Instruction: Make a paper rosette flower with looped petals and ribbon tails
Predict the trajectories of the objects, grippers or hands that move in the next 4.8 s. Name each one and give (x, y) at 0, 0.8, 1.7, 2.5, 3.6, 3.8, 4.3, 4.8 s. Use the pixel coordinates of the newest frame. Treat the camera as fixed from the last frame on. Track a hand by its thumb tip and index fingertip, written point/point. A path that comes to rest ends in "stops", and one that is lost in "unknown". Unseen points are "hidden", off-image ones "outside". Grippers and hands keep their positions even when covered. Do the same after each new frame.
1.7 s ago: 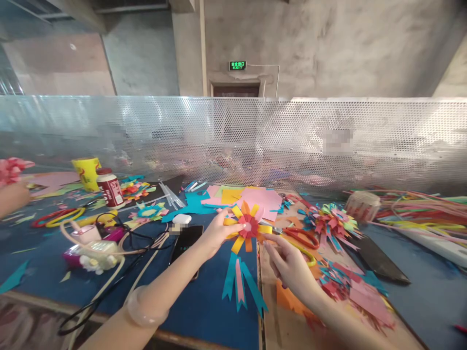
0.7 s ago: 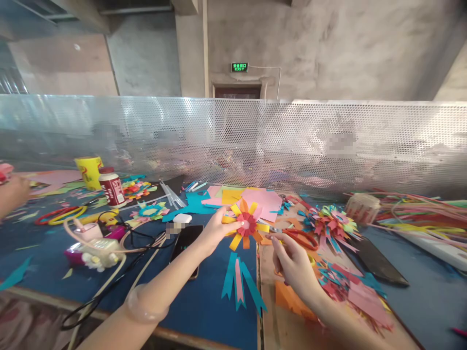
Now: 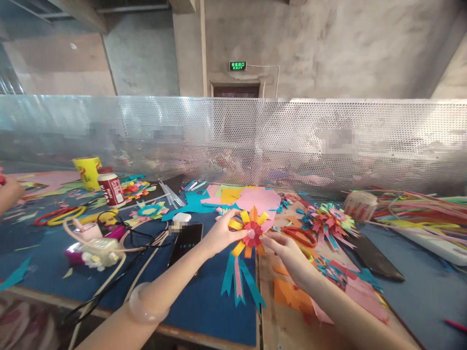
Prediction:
left hand: (250, 232)/(246, 215) (250, 232)/(247, 214) (249, 228)/(246, 215) (254, 241)/(252, 225) (253, 240)/(249, 224) (253, 239)/(252, 227) (252, 242)/(251, 228) (246, 235)/(249, 220)
right hand: (262, 235)/(255, 236) (260, 236)/(254, 239) (257, 238)/(252, 239) (257, 241)/(254, 243) (257, 241)/(255, 245) (257, 241)/(255, 247) (255, 243)/(250, 244) (261, 230)/(253, 235)

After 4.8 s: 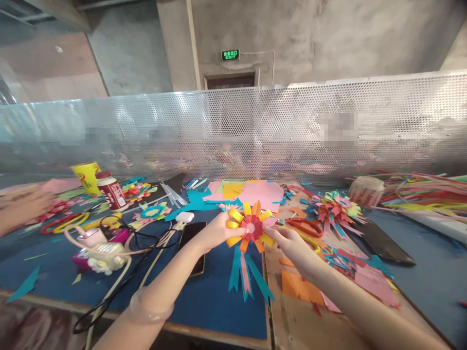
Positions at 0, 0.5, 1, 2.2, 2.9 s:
yellow and orange paper rosette flower: (250, 227) (235, 209) (226, 208) (247, 213) (243, 229)
left hand: (250, 231)/(252, 215) (234, 210)/(235, 207) (225, 205)/(228, 205) (244, 216)/(238, 202) (242, 230)/(239, 217)
right hand: (264, 224)/(257, 230) (271, 226)/(270, 229) (270, 228)/(272, 237) (279, 219)/(265, 226) (269, 225)/(267, 223)

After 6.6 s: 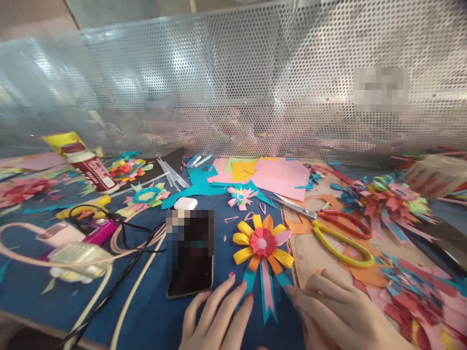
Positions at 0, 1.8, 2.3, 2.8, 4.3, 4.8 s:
blue ribbon tail with pink stripe: (267, 290) (267, 290) (267, 290) (267, 290) (267, 341) (264, 333)
yellow hot glue gun: (84, 208) (84, 208) (83, 214) (22, 191) (331, 277) (318, 286)
left hand: (254, 341)/(252, 299) outside/(6, 270) (30, 182)/(58, 225) outside outside outside
right hand: (308, 312)/(294, 311) outside/(277, 330) unknown

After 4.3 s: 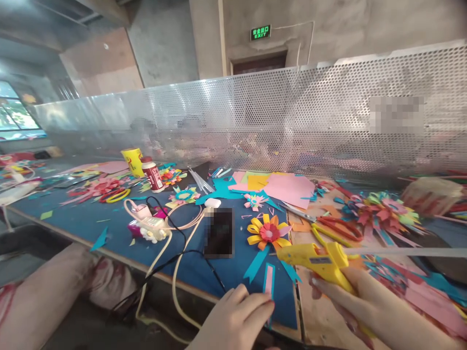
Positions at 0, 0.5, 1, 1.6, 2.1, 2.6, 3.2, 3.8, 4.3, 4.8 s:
blue ribbon tail with pink stripe: (269, 288) (266, 282) (266, 281) (266, 281) (265, 281) (266, 283) (266, 290) (270, 295) (270, 295) (277, 293)
yellow hot glue gun: (321, 261) (311, 266) (305, 261) (302, 260) (296, 255) (289, 251) (298, 217) (164, 150) (140, 186) (126, 207)
left hand: (277, 342)/(273, 305) (262, 315)/(271, 308) (261, 314)/(271, 309) (260, 313)/(271, 308) (258, 319)/(271, 308) (257, 316)/(270, 307) (268, 329)/(272, 299) (163, 178)/(175, 191) unknown

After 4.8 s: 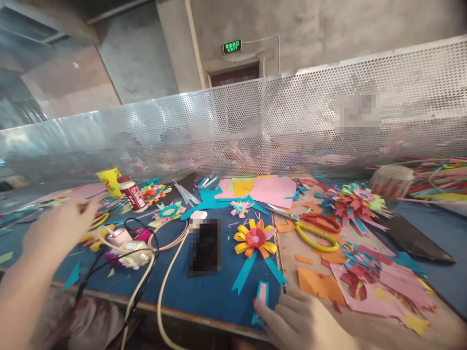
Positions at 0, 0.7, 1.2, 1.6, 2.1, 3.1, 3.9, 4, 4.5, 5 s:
yellow and orange paper rosette flower: (255, 238) (253, 237) (245, 195) (260, 192) (266, 194) stops
blue ribbon tail with pink stripe: (260, 302) (282, 214) (274, 225) (270, 228) (274, 224) stops
left hand: (105, 203)/(97, 211) (255, 230)/(247, 229) (243, 190)/(237, 192) (258, 190)/(250, 187) (263, 191)/(257, 188) (266, 192)/(259, 189) stops
right hand: (268, 315)/(255, 306) (285, 216)/(281, 210) (278, 228)/(278, 234) (274, 230)/(274, 236) (276, 227)/(275, 231) (278, 226)/(276, 231) (278, 226)/(276, 229) (278, 226)/(276, 229) (278, 227)/(276, 230) (278, 227)/(276, 225)

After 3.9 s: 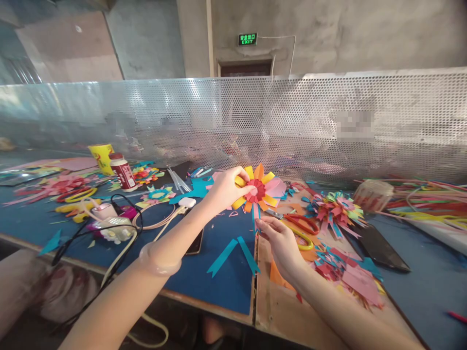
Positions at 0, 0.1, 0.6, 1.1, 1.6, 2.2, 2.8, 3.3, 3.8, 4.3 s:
yellow and orange paper rosette flower: (255, 192) (255, 191) (255, 191) (254, 190) (256, 190) (261, 197) (263, 202) (264, 202) (262, 173) (251, 178)
blue ribbon tail with pink stripe: (256, 218) (256, 218) (255, 217) (255, 217) (255, 218) (259, 228) (260, 233) (260, 232) (256, 204) (252, 206)
left hand: (253, 188)/(247, 184) (253, 188)/(247, 184) (253, 187)/(248, 183) (253, 187)/(248, 183) (253, 186)/(248, 183) (258, 193)/(253, 189) (261, 199)/(256, 194) (261, 198)/(258, 195) (258, 171)/(253, 159) (251, 191)/(251, 190)
right hand: (258, 219)/(257, 222) (259, 220)/(257, 223) (258, 220)/(257, 223) (258, 220)/(257, 219) (258, 221)/(257, 218) (260, 217)/(261, 217) (263, 214)/(259, 211) (275, 205)/(264, 203) (261, 180)/(258, 185) (254, 184)/(252, 187)

